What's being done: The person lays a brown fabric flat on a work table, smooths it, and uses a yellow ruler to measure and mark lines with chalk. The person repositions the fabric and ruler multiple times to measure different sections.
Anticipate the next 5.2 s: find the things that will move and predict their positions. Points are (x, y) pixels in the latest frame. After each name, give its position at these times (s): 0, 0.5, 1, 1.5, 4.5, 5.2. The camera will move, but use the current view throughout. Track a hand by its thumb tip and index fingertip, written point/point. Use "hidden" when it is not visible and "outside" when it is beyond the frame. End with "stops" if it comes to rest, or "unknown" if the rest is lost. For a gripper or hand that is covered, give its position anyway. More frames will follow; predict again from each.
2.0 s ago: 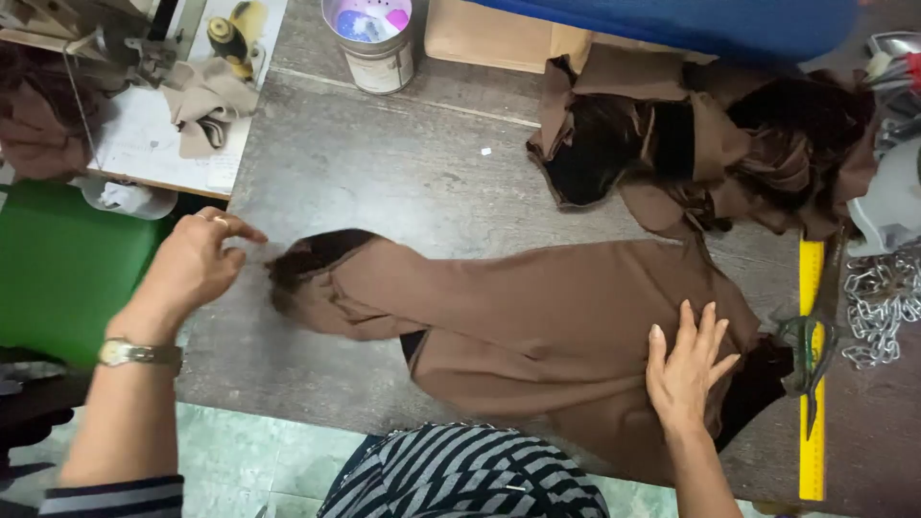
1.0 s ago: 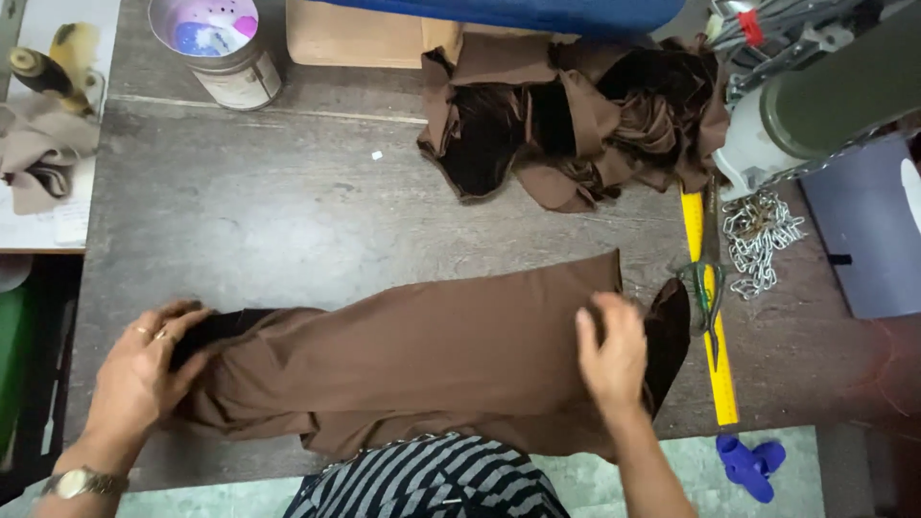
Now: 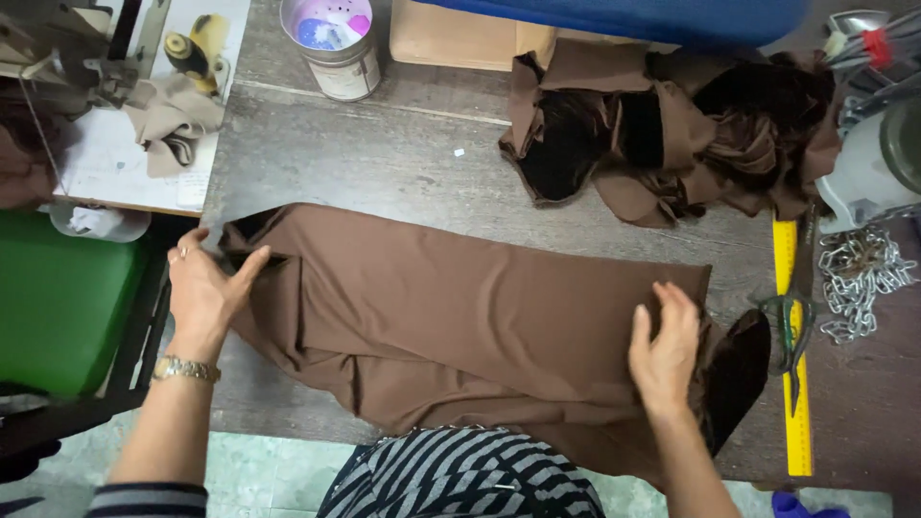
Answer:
large brown fabric piece: (482, 331) (471, 331) (469, 345) (462, 337) (454, 324) (454, 324)
green-handled scissors: (796, 302) (796, 302) (796, 302) (796, 302) (820, 299) (831, 305)
left hand: (267, 254)/(202, 233) (252, 345)/(232, 292) (213, 291)/(222, 263) (215, 230)/(232, 214) (292, 246)/(261, 202) (293, 246)/(261, 204)
right hand: (645, 310)/(658, 286) (630, 327)/(652, 298) (674, 306)/(679, 288) (710, 267)/(715, 265) (829, 364)/(831, 361) (773, 392)/(804, 373)

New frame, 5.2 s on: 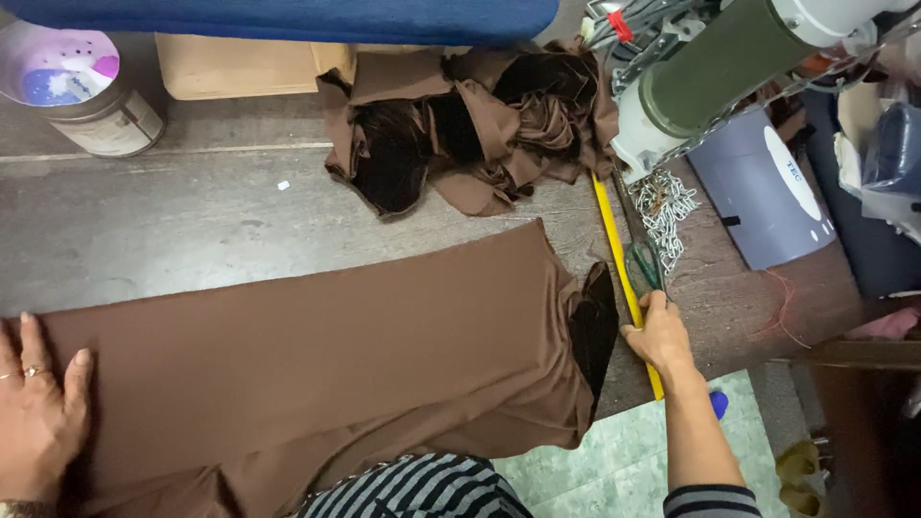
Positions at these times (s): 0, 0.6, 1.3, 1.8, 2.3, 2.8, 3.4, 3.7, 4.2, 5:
yellow ruler: (622, 270) (650, 263) (655, 259) (464, 275) (327, 352) (286, 320) (282, 312) (281, 307) (273, 308) (271, 308)
left hand: (85, 355)/(21, 316) (86, 361)/(23, 319) (76, 360)/(17, 320) (72, 355)/(74, 322) (14, 391)/(11, 371) outside outside outside outside outside
right hand: (627, 331)/(643, 308) (683, 356)/(696, 354) (709, 342)/(704, 383) (576, 309)/(592, 339) (393, 318)/(423, 328) (463, 287)/(468, 274) (464, 284)/(468, 279) (460, 284)/(462, 277) stops

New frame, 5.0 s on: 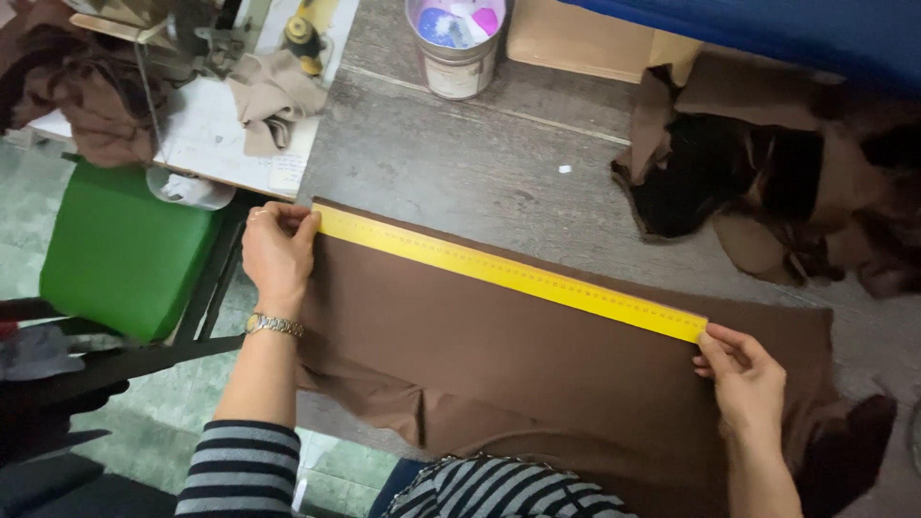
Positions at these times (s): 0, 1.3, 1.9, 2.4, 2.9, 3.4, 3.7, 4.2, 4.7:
left hand: (313, 214)/(305, 218) (361, 234)/(334, 218) (363, 234)/(336, 217) (363, 233)/(335, 217) (363, 233)/(335, 217) (364, 233)/(335, 216) (366, 233)/(335, 217) (367, 233)/(335, 219) (371, 241)/(329, 214)
right hand: (704, 337)/(707, 329) (716, 338)/(707, 326) (715, 337)/(707, 323) (714, 335)/(707, 321) (713, 336)/(708, 321) (713, 337)/(708, 321) (713, 336)/(708, 320) (712, 337)/(708, 321) (632, 232)/(631, 224)

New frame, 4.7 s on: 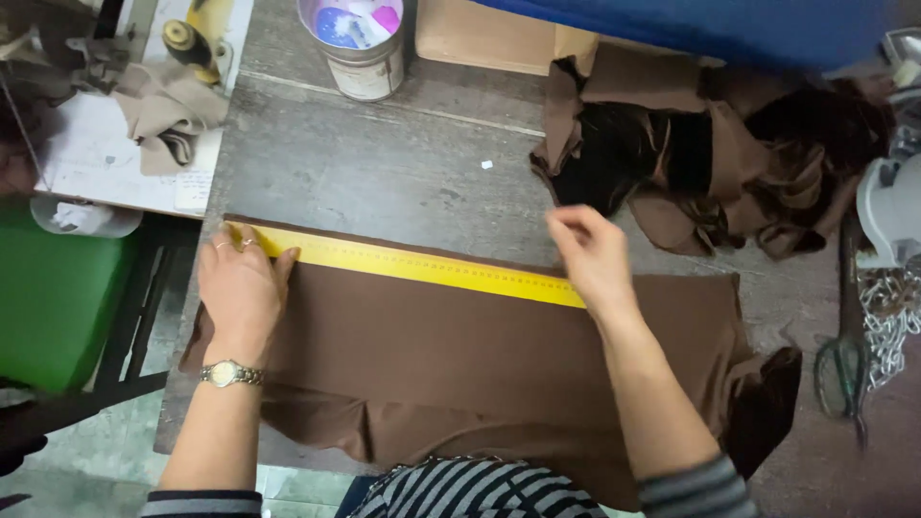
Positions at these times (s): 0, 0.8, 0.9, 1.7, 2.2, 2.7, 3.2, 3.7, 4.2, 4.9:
yellow ruler: (429, 269) (418, 269) (411, 269) (376, 269) (358, 265) (360, 266) (376, 266) (396, 263) (413, 266) (411, 266)
small white chalk piece: (486, 164) (439, 167) (390, 165) (243, 215) (225, 222) (226, 224) (270, 230) (322, 237) (357, 235) hidden
left hand: (296, 256)/(245, 232) (318, 264)/(236, 232) (315, 264)/(235, 234) (308, 263)/(225, 235) (306, 265)/(226, 236) (306, 262)/(234, 235) (312, 262)/(237, 232) (317, 263)/(243, 232) (320, 264)/(248, 233) (379, 327)/(370, 259)
right hand: (552, 223)/(550, 215) (438, 170)/(440, 160) (389, 174)/(386, 163) (231, 213)/(233, 208) (217, 212)/(224, 215) (218, 214)/(227, 215) (259, 222)/(266, 222) (311, 233)/(321, 229) (346, 231)/(355, 230) (329, 234)/(335, 236)

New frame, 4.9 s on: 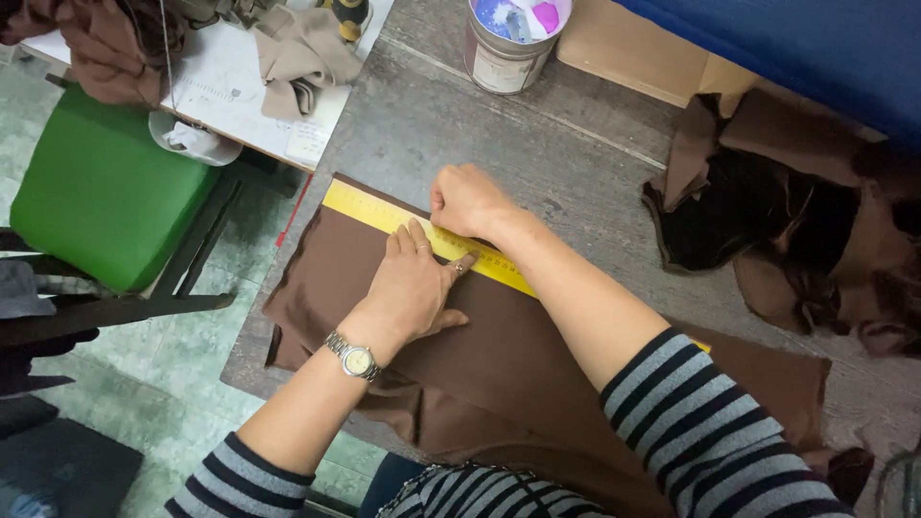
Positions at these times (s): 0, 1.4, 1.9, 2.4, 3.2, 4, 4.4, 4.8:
left hand: (465, 324)/(470, 255) (519, 333)/(517, 281) (541, 369)/(560, 294) (545, 369)/(566, 296) (569, 376)/(573, 300) (607, 396)/(627, 325) (610, 390)/(638, 322) (548, 304)/(556, 274)
right hand: (433, 219)/(438, 222) (541, 254)/(542, 255) (526, 256)/(528, 258) (543, 266)/(544, 265) (622, 295)/(622, 296) (647, 307)/(648, 309) (687, 324)/(689, 326) (708, 370)/(711, 363)

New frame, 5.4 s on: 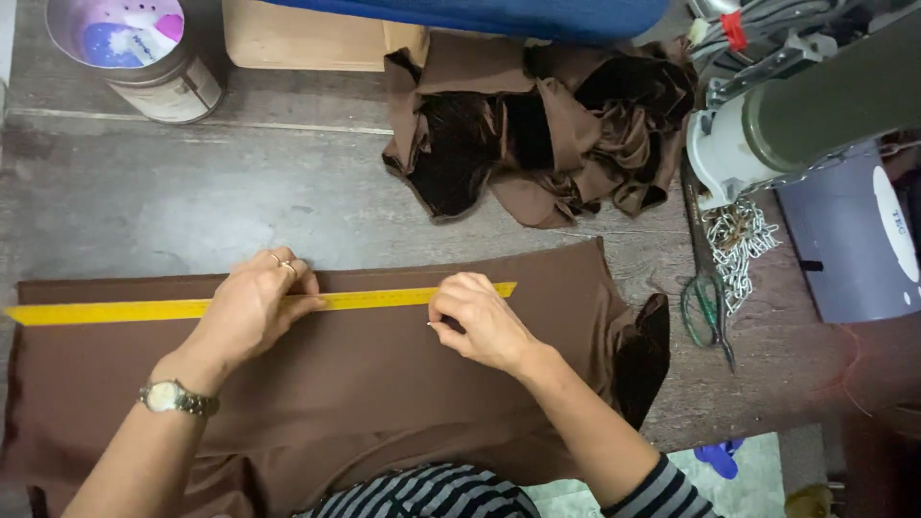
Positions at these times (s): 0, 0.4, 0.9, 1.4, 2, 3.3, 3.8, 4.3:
large brown fabric piece: (331, 386) (365, 377) (366, 375) (375, 384) (377, 384) (339, 388) stops
yellow ruler: (266, 304) (307, 328) (305, 323) (325, 323) (342, 206) (318, 317) (369, 307) (392, 297)
small white chalk piece: (430, 324) (483, 316) (473, 274) (458, 293) (485, 268) (490, 307) (621, 231) (625, 233)
left hand: (320, 310)/(309, 295) (327, 356)/(328, 304) (120, 278)/(88, 276) (287, 344)/(267, 324) (157, 295)/(111, 300) (355, 338)/(371, 301) (377, 327)/(390, 296) (402, 315)/(413, 286)
right hand: (435, 329)/(440, 325) (486, 318)/(487, 315) (481, 272)/(485, 278) (462, 295)/(464, 298) (490, 266)/(494, 268) (493, 307)/(495, 302) (627, 234)/(631, 234) (629, 233)/(636, 226)

